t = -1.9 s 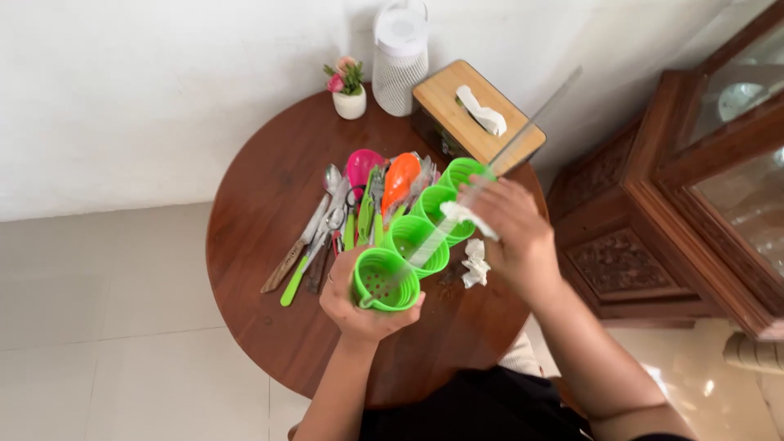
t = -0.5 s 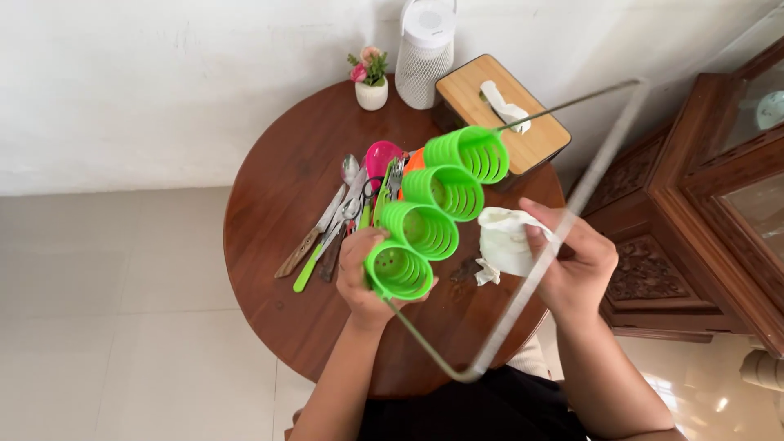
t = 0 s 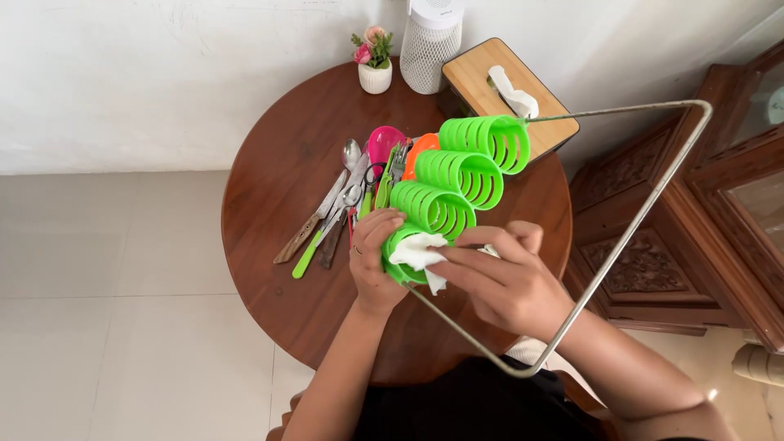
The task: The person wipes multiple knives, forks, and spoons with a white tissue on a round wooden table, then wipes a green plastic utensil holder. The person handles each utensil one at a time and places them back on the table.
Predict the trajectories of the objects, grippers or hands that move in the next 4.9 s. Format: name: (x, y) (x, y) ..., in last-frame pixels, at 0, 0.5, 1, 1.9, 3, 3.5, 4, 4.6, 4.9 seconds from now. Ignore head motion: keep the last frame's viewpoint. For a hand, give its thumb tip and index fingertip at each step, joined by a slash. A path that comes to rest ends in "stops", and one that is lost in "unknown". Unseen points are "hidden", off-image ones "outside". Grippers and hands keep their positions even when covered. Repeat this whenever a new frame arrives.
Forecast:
green plastic utensil holder with metal handle: (448, 198) (449, 200) (452, 202) (453, 193) (453, 189) (456, 191) (454, 192) (431, 187) (437, 185)
crumpled white tissue: (420, 256) (411, 253) (412, 243) hidden hidden hidden hidden (370, 222) hidden
left hand: (435, 255)/(399, 221) (437, 249)/(402, 219) (446, 265)/(407, 215) (437, 241)/(434, 223) (428, 236)/(405, 210) (437, 254)/(405, 204) (435, 251)/(400, 202) (411, 243)/(375, 201) (423, 239)/(393, 198)
right hand: (461, 269)/(436, 270) (456, 295)/(432, 262) (433, 295)/(446, 280) (451, 267)/(455, 269) (422, 262)/(417, 254) (412, 245)/(406, 239) (391, 263)/(409, 232) (390, 245)/(397, 245) (425, 237)/(405, 237)

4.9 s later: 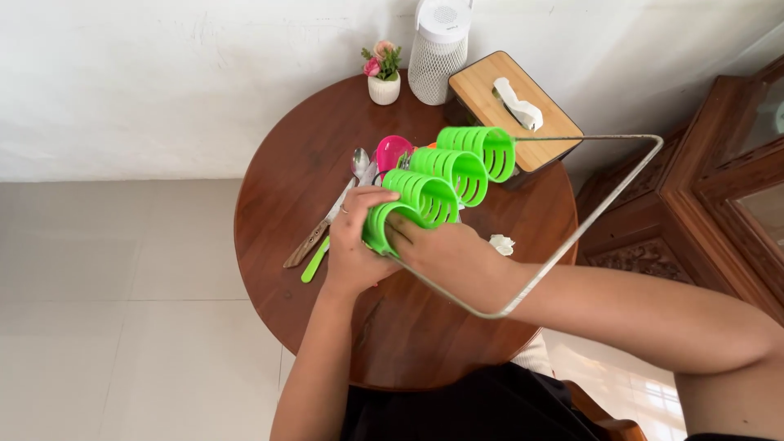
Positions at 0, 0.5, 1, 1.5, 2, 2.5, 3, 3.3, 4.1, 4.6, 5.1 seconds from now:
green plastic utensil holder with metal handle: (436, 189) (425, 181) (419, 163) (421, 172) (414, 169) (412, 172) (422, 178) (428, 182) (436, 188) (441, 189) (453, 196)
left hand: (423, 241)/(394, 201) (415, 229)/(394, 209) (405, 219)/(363, 196) (395, 215)/(381, 204) (383, 215)/(367, 202) (391, 221)/(380, 208) (399, 225)/(383, 211) (413, 229)/(394, 217) (423, 238)/(404, 222) (411, 234)/(400, 221) (435, 249)/(412, 224)
right hand: (426, 240)/(407, 241) (422, 241)/(418, 256) (396, 239)/(368, 224) (416, 241)/(405, 253) (391, 248)/(382, 241) (414, 252)/(406, 254) (418, 253)/(414, 270) (428, 254)/(427, 273) (431, 286)/(431, 272) (429, 269)/(417, 262) (436, 282)/(424, 270)

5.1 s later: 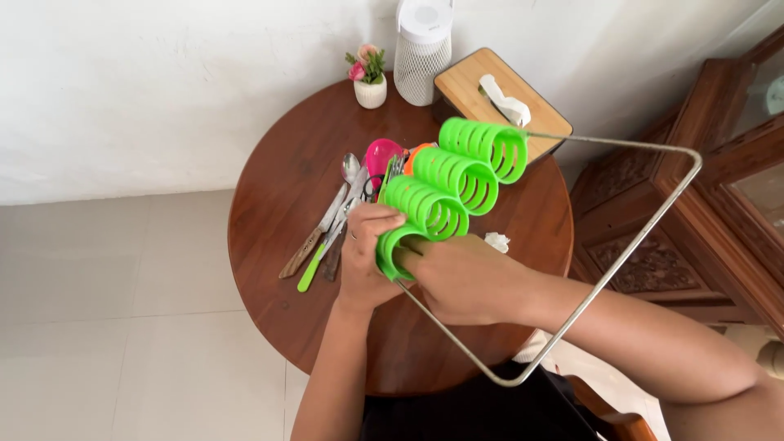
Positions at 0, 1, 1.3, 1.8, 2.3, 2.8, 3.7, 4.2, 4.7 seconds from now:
green plastic utensil holder with metal handle: (441, 195) (415, 208) (430, 207) (437, 209) (435, 211) (432, 213) (441, 214) (433, 197) (422, 226)
crumpled white tissue: hidden (474, 219) (468, 230) (444, 229) (423, 229) (424, 230) (425, 232) (409, 233) (395, 233)
left hand: (426, 249)/(401, 225) (416, 260)/(363, 238) (425, 265)/(383, 238) (430, 264)/(395, 239) (427, 261)/(391, 235) (428, 262)/(398, 243) (429, 268)/(392, 233) (342, 263)/(315, 170) (365, 222)/(379, 202)
right hand: (428, 282)/(416, 270) (485, 233)/(484, 206) (483, 242)/(492, 224) (442, 232)/(436, 234) (473, 281)/(444, 252) (464, 253)/(439, 241) (452, 249)/(450, 254) (425, 245)/(448, 233) (415, 278)/(403, 239)

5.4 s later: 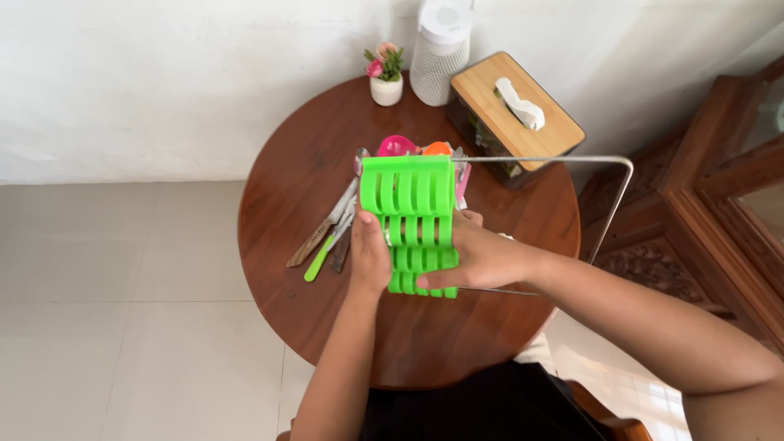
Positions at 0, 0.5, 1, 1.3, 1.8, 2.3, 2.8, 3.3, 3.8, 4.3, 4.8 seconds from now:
green plastic utensil holder with metal handle: (414, 228) (452, 245) (471, 245) (448, 195) (456, 183) (439, 197) (396, 210) (429, 192) (468, 175) (473, 166) (444, 142)
crumpled white tissue: (388, 233) (448, 250) (465, 192) (553, 152) (545, 140) (571, 198) hidden hidden hidden hidden (504, 184)
crumpled white tissue: (506, 236) (506, 236) (506, 236) (506, 236) (506, 236) (506, 236) (530, 229) (550, 223) (563, 217) (609, 181) (471, 246)
left hand: (358, 211)/(374, 177) (407, 197)/(370, 144) (428, 244)/(413, 207) (386, 202)/(404, 196) (400, 201)/(415, 203) (368, 218)/(358, 190) (331, 248)/(316, 207) (368, 216)/(363, 205) (423, 213)/(405, 201) (424, 207)/(402, 188) (388, 188)/(387, 176)
right hand: (417, 294)/(403, 254) (451, 258)/(464, 267) (485, 175)/(458, 176) (566, 135)/(552, 118) (544, 139)/(562, 129) (569, 194)/(575, 186) (493, 219)/(489, 210) (528, 224)/(520, 213) (524, 211)/(520, 221) (546, 176)/(554, 183) (442, 248)/(446, 254)

